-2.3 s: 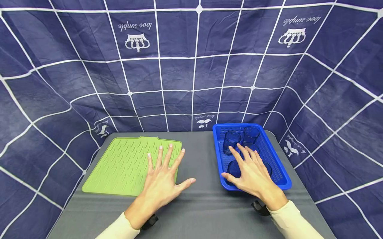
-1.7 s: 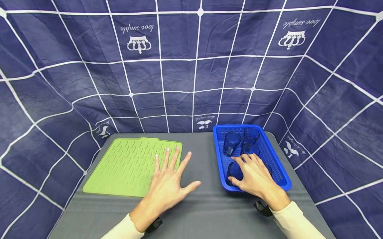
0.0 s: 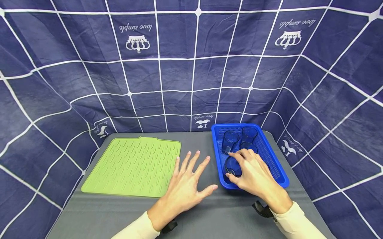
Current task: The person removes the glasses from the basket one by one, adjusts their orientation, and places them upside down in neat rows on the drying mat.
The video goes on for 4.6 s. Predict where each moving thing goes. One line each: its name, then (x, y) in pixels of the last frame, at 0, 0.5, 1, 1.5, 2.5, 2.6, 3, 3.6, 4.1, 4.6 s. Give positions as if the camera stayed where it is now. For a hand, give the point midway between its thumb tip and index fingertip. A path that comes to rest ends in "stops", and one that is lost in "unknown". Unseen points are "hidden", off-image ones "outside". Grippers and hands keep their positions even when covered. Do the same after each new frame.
translucent blue-grey drinking glass: (233, 168) (232, 163) (227, 160) (221, 159) (209, 160) (208, 160) (207, 159) (206, 160) (200, 161) (198, 162)
right hand: (228, 166) (226, 159) (221, 156) (217, 156) (209, 156) (208, 156) (211, 154) (211, 153) (206, 156) (205, 156)

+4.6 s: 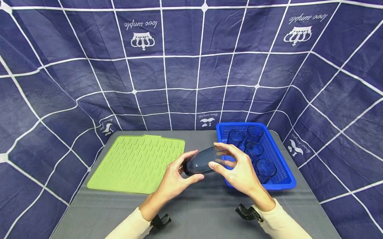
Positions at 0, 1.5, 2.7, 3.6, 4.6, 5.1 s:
translucent blue-grey drinking glass: (203, 161) (195, 157) (184, 154) (163, 147) (143, 144) (137, 144)
left hand: (199, 166) (188, 161) (176, 156) (155, 149) (136, 145) (130, 142)
right hand: (210, 155) (206, 154) (212, 153) (225, 149) (237, 147) (245, 145)

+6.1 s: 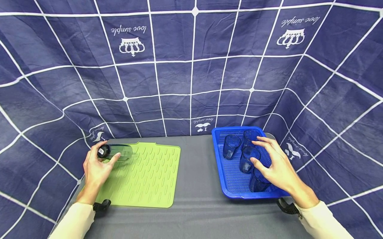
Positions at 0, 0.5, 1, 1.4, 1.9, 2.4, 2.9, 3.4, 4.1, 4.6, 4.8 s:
right hand: (252, 152) (253, 154) (253, 156) (253, 159) (253, 164) (255, 169) (256, 174) (256, 177) (257, 177) (255, 175) (254, 174)

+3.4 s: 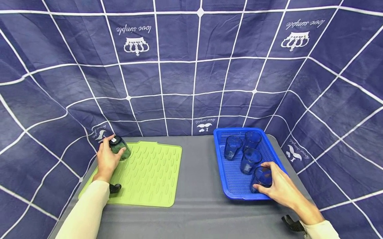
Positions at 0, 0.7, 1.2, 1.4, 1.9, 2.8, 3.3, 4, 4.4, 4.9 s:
translucent blue-grey drinking glass: (262, 179) (263, 180) (261, 178) (261, 178) (260, 176) (250, 168) (246, 166) (242, 165) (241, 164) (236, 163)
right hand: (257, 178) (259, 178) (257, 176) (256, 175) (255, 172) (244, 165) (241, 163) (238, 162) (236, 161) (231, 160)

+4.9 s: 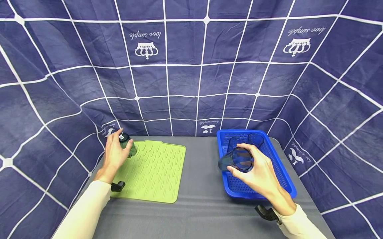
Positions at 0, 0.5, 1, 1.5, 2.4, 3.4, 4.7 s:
translucent blue-grey drinking glass: (236, 160) (232, 159) (229, 158) (227, 157) (221, 158) (212, 161) (201, 163)
left hand: (121, 135) (129, 133) (135, 132) (142, 135) (158, 140) (174, 151) (189, 163)
right hand: (233, 158) (229, 157) (226, 156) (227, 154) (222, 155) (214, 155) (207, 158)

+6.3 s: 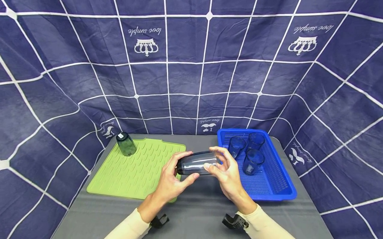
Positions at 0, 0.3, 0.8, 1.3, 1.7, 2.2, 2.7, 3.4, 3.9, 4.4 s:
translucent blue-grey drinking glass: (198, 163) (196, 163) (193, 162) (193, 161) (194, 161) (194, 160) (194, 161) (186, 158) (182, 156) (178, 155)
left hand: (192, 166) (191, 166) (188, 165) (188, 164) (189, 164) (188, 163) (188, 164) (179, 160) (172, 159) (169, 157)
right hand: (206, 159) (204, 159) (202, 158) (202, 158) (203, 157) (203, 157) (204, 157) (211, 156) (216, 156) (221, 155)

